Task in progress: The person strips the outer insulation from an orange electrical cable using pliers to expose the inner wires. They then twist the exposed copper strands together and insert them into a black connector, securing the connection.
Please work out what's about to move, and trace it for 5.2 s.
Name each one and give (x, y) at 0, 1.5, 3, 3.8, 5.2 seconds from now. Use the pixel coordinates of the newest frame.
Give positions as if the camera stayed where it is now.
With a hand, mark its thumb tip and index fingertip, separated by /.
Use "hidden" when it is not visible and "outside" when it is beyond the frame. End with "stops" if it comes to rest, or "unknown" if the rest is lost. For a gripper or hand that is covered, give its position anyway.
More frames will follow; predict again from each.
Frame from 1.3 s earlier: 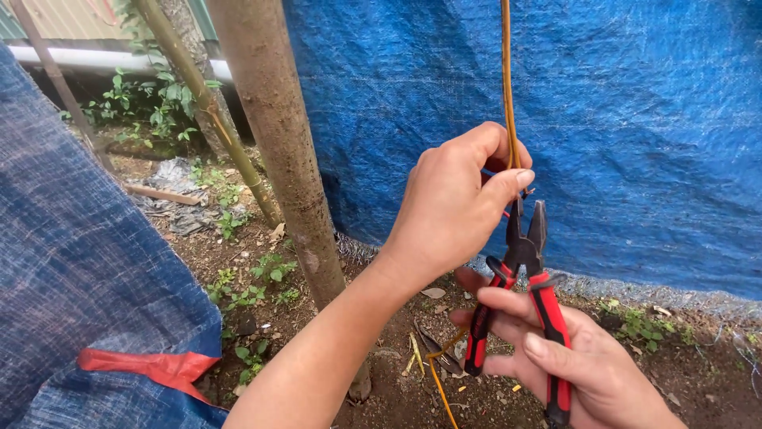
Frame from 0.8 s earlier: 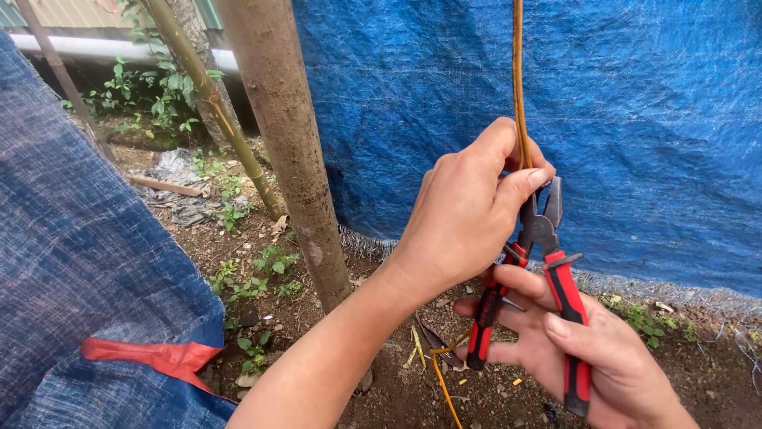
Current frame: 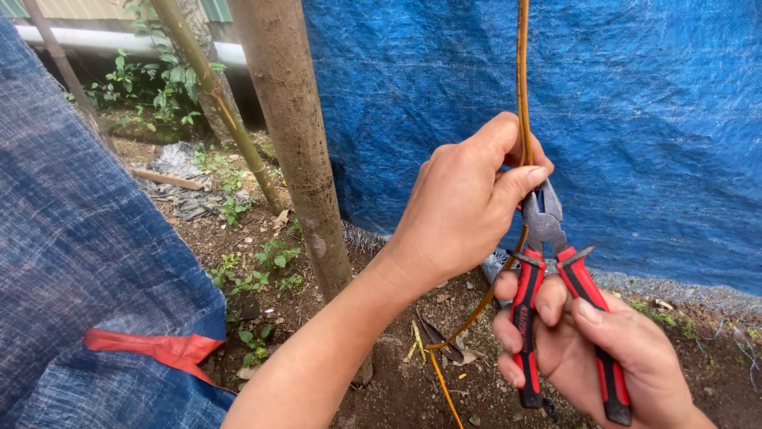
red and black pliers: (545, 236) (604, 219) (585, 223) (581, 218) (596, 216)
orange electrical cable: (526, 158) (513, 162) (517, 181) (521, 179) (485, 182)
left hand: (535, 171)/(529, 173) (516, 177)/(521, 172) (506, 214)/(525, 163) (507, 210)/(529, 163) (487, 206)/(490, 171)
right hand: (579, 310)/(552, 316) (634, 216)/(650, 168) (637, 300)/(612, 238) (631, 297)/(601, 229) (625, 282)/(615, 233)

